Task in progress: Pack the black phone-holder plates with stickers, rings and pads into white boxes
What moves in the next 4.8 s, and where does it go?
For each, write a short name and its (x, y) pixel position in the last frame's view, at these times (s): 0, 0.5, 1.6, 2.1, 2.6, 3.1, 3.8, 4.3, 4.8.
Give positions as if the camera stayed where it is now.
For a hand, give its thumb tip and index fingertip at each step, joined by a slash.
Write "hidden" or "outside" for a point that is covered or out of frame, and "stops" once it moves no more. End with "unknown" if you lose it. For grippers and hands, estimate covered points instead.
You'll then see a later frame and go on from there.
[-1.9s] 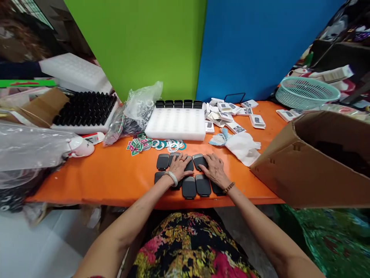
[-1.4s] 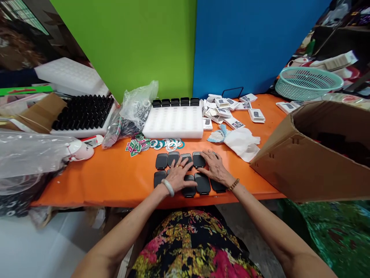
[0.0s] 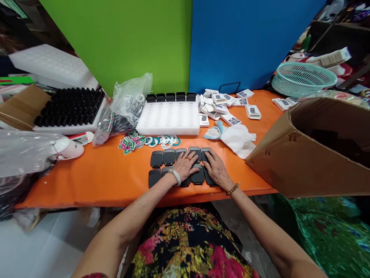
bunch of thin white bags: (238, 139) (238, 139) (238, 139) (238, 139) (228, 136) (224, 142) (217, 147) (219, 150) (218, 150)
left hand: (198, 169)/(198, 157) (166, 168)/(165, 156) (164, 165)/(162, 153) (164, 165)/(162, 154) (178, 150)/(176, 142) (228, 136)/(226, 137) (225, 143)/(223, 142) (221, 143)/(221, 142) (215, 136)/(224, 138)
right hand: (204, 161)/(204, 152) (211, 184)/(208, 170) (210, 175)/(208, 164) (231, 149)/(238, 141) (229, 143)/(232, 137) (233, 147)/(236, 143) (226, 153)/(228, 145) (228, 152)/(229, 147) (227, 152)/(228, 151)

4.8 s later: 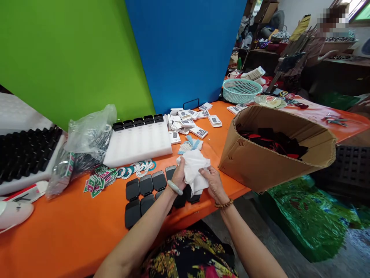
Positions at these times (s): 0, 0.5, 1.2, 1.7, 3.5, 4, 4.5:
bunch of thin white bags: (193, 166) (184, 161) (183, 163) (180, 164) (60, 226) stops
small bunch of thin white bags: hidden (214, 171) (216, 179) hidden hidden (142, 220) (150, 215)
left hand: (185, 155)/(194, 154) (175, 154)/(183, 150) (172, 155)/(177, 153) (171, 160)/(176, 155) (30, 235)/(10, 239) (119, 227)/(140, 202) (149, 212)/(149, 202)
right hand: (198, 169)/(200, 166) (216, 169)/(216, 164) (217, 170)/(216, 167) unknown

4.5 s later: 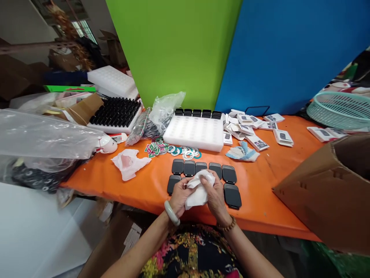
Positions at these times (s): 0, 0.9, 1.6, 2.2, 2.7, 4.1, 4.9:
small bunch of thin white bags: (198, 189) (219, 185) (227, 183) (230, 209) (216, 219) (207, 225) (194, 201)
thin white sleeve bag: hidden hidden hidden (204, 183) (194, 200) (179, 216) (161, 212)
left hand: (201, 185)/(197, 179) (214, 186)/(205, 188) (210, 180)/(202, 183) (208, 189)/(202, 177) (190, 186)/(191, 190) (176, 199)/(171, 206) (166, 203)/(168, 204)
right hand: (201, 176)/(203, 174) (227, 172)/(232, 170) (242, 169)/(246, 164) (215, 181)/(212, 177) (201, 190)/(201, 198) (187, 198)/(193, 209) (176, 186)/(177, 177)

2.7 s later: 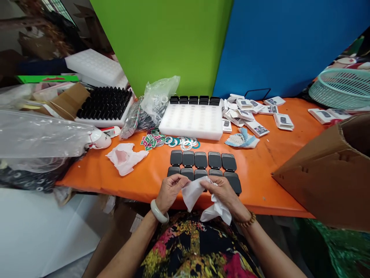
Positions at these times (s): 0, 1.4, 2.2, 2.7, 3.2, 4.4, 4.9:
black phone-holder plate: (173, 172) (173, 172) (174, 178) (175, 179) (180, 180) (182, 186) (174, 178)
small bunch of thin white bags: (217, 209) (208, 216) (194, 191) (194, 187) (199, 203) (203, 204) (189, 201)
thin white sleeve bag: (194, 192) (179, 210) (162, 204) (161, 204) (174, 193) (179, 188) (172, 178)
left hand: (189, 178)/(190, 182) (175, 193)/(171, 200) (165, 196)/(168, 197) (166, 196)/(168, 195) (172, 197)/(170, 200) (178, 187)/(175, 190) (167, 181)/(164, 170)
right hand: (200, 181)/(201, 189) (186, 191)/(194, 201) (175, 178)/(175, 169) (176, 177)/(178, 173) (184, 182)/(192, 175) (183, 181)/(182, 178) (172, 175)/(179, 175)

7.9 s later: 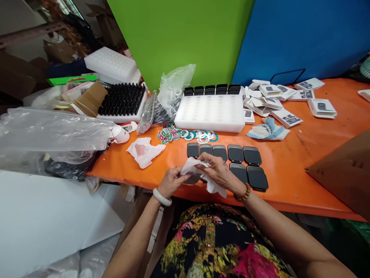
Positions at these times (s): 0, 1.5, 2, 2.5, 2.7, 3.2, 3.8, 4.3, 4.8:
black phone-holder plate: (192, 173) (184, 178) (178, 169) stops
small bunch of thin white bags: (214, 185) (209, 199) (222, 195) (221, 189) (222, 188) (248, 197) (234, 190) (248, 183) (243, 198)
thin white sleeve bag: (191, 171) (183, 178) (178, 169) stops
thin white sleeve bag: hidden hidden hidden hidden hidden (206, 179) (206, 182) (205, 179) (212, 189)
left hand: (191, 174)/(192, 176) (179, 169)/(182, 171) (175, 164)/(173, 159) (221, 184)/(215, 180) (215, 177)/(211, 181) (215, 182)/(207, 175) (206, 167)/(202, 170) (210, 169)/(200, 171) (214, 175)/(212, 181)
right hand: (198, 163)/(200, 166) (189, 178)/(190, 172) (209, 162)/(209, 166) (217, 157)/(213, 162) (225, 154)/(218, 159) (220, 172)/(214, 167) (214, 171)/(211, 171) (245, 169)/(253, 174) (219, 180)/(218, 177)

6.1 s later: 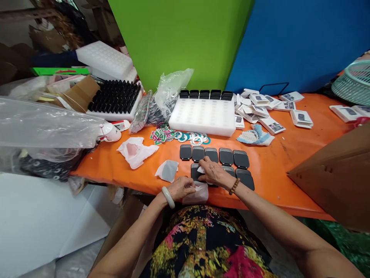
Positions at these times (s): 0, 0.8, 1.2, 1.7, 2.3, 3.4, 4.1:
black phone-holder plate: (197, 171) (209, 170) (213, 180) (217, 181) (217, 182) (202, 191) (189, 174)
small bunch of thin white bags: (202, 170) (235, 186) (236, 200) (238, 204) (233, 200) (226, 211) (201, 189)
thin white sleeve bag: (196, 194) (197, 196) (206, 190) (211, 186) (213, 182) (201, 191) (189, 174)
left hand: (195, 190)/(194, 192) (198, 190)/(197, 192) (207, 189)/(206, 193) (209, 185)/(207, 190) (207, 178)/(204, 181) (201, 183)/(196, 179) (185, 173)/(179, 166)
right hand: (200, 177)/(201, 169) (214, 169)/(218, 166) (214, 182)/(217, 179) (216, 184)/(217, 183) (214, 178)/(212, 180) (202, 189)/(204, 190) (193, 169)/(192, 165)

